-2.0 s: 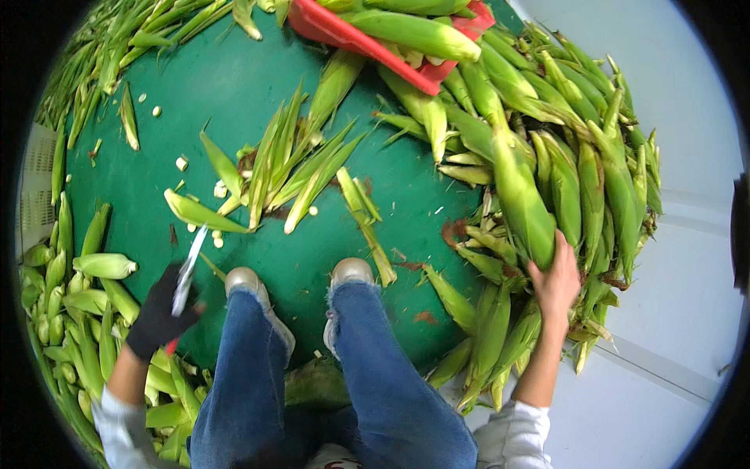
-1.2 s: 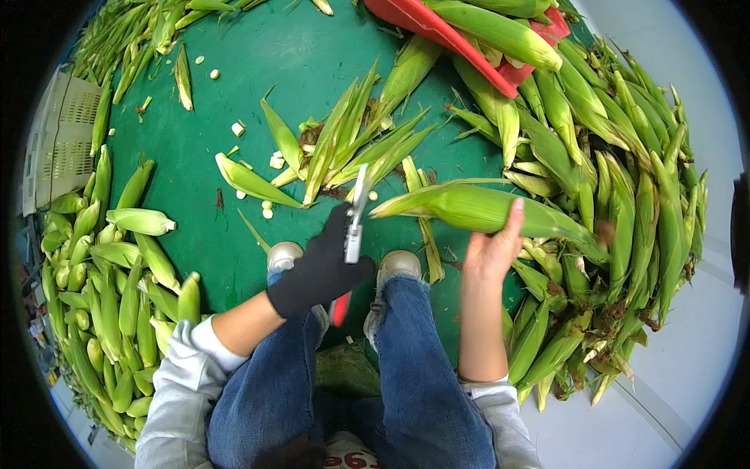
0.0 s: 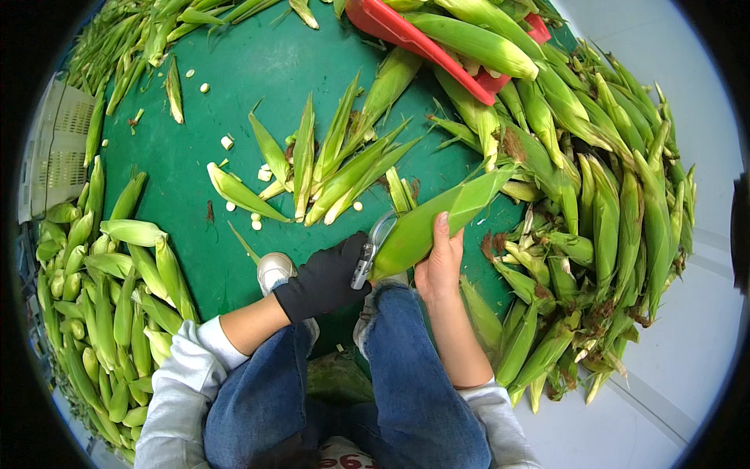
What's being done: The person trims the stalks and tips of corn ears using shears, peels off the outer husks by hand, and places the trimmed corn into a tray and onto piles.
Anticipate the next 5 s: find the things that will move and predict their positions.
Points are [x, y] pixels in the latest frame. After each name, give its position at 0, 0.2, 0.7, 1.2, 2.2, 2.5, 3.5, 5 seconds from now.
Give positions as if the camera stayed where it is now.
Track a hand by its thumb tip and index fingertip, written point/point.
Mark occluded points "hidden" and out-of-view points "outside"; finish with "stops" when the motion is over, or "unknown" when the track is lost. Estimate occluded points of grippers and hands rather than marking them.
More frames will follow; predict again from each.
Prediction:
red-handled pruning shears: [368, 258] [365, 258] [362, 234] [331, 196] [289, 247] [291, 249] [314, 238] [320, 236]
green ear of corn: [436, 223] [437, 221] [426, 225] [399, 232] [382, 251] [382, 251] [383, 276] [383, 270]
left hand: [373, 288]/[362, 233] [369, 292]/[367, 237] [359, 258]/[372, 201] [360, 206]/[345, 175] [311, 244]/[310, 216] [318, 246]/[317, 222] [334, 263]/[333, 235] [338, 262]/[338, 223]
right hand: [448, 215]/[448, 201] [443, 212]/[451, 201] [430, 256]/[442, 217] [391, 261]/[409, 218] [365, 268]/[367, 225] [361, 268]/[364, 226] [350, 262]/[364, 266] [349, 260]/[367, 264]

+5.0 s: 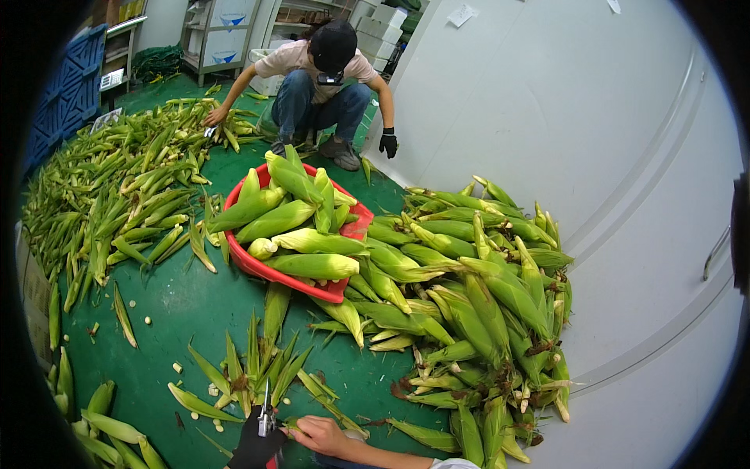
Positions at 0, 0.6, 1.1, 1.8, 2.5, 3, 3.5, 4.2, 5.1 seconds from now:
red-handled pruning shears: [267, 422] [273, 384] [270, 398] [276, 394] [267, 405] [276, 420] hidden outside [311, 415]
green ear of corn: [316, 431] [313, 395] [304, 401] [300, 419] [311, 414] [319, 421] outside hidden hidden
green ear of corn: [512, 297] [512, 297] [512, 297] [512, 297] [512, 297] [512, 297] [512, 297] [512, 297] [429, 386]
left hand: [285, 435]/[275, 412] [289, 395]/[280, 374] [283, 404]/[278, 386] [286, 411]/[275, 385] [276, 405]/[273, 392] [294, 436]/[285, 416] unknown
right hand: [292, 432]/[305, 431] [322, 387]/[330, 398] [314, 390]/[323, 394] [306, 413]/[301, 405] [320, 433]/[319, 384] [356, 366]/[339, 359] [406, 382]/[399, 383] [416, 386]/[417, 384] [477, 394]/[471, 363]

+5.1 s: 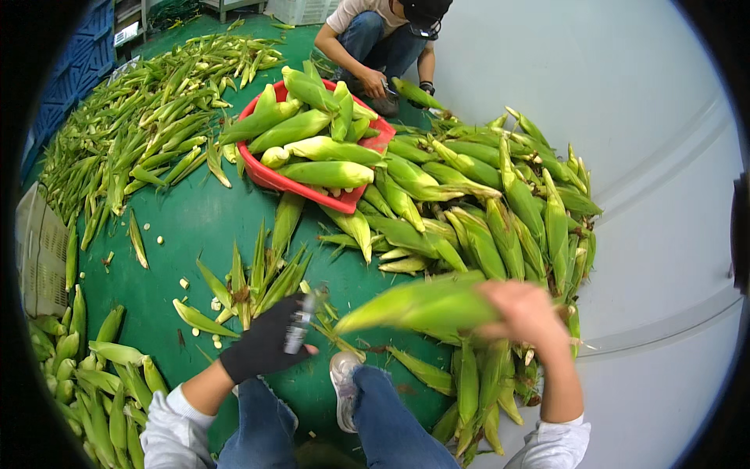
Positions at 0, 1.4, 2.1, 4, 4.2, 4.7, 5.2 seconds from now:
red-handled pruning shears: [300, 325] [288, 344] [291, 347] [284, 288] [281, 283] [191, 357] [238, 340]
green ear of corn: [431, 307] [389, 280] [376, 287] [318, 298] [325, 303] [208, 337] hidden
left hand: [316, 355]/[302, 303] [291, 337]/[298, 330] [289, 329]/[296, 329] [292, 287]/[293, 267] [299, 289]/[294, 263] [216, 373]/[206, 354] [153, 436]/[136, 420]
right hand: [484, 329]/[483, 289] [410, 279]/[418, 275] [409, 284]/[405, 268] [329, 326]/[311, 300] [321, 329]/[325, 296] [310, 336]/[310, 304] [506, 262]/[524, 242]

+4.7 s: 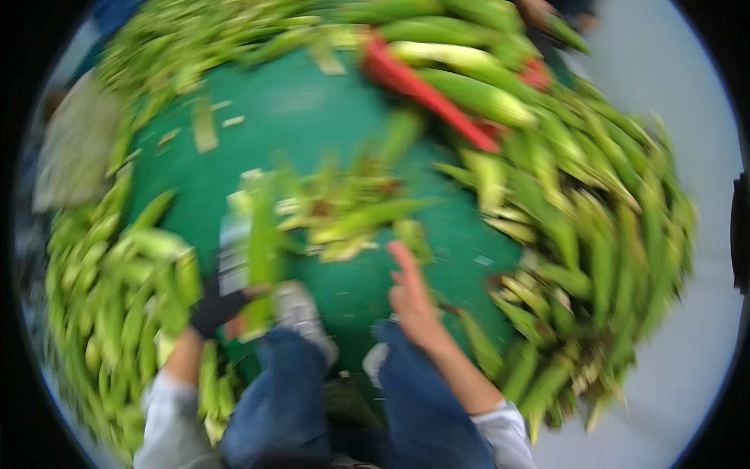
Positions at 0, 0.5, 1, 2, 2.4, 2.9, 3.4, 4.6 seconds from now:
red-handled pruning shears: [232, 270] [299, 270] [410, 265] [379, 293] [396, 290] [374, 283] [400, 281] [329, 226]
green ear of corn: [627, 254] [624, 255] [600, 309] [534, 236] [493, 244] [482, 247] [468, 255] [465, 243]
left hand: [258, 296]/[252, 267] [167, 338]/[153, 319] [400, 292]/[416, 250] [390, 287]/[399, 277] [411, 291]/[417, 264] [394, 290]/[387, 264] [397, 311]/[398, 264] [336, 242]/[333, 213]
right hand: [394, 288]/[405, 247] [609, 277]/[633, 268] [605, 362]/[640, 323] [570, 246]/[557, 231] [530, 245]/[520, 230] [516, 247]/[500, 231] [484, 246]/[480, 235] [453, 269]/[473, 230]

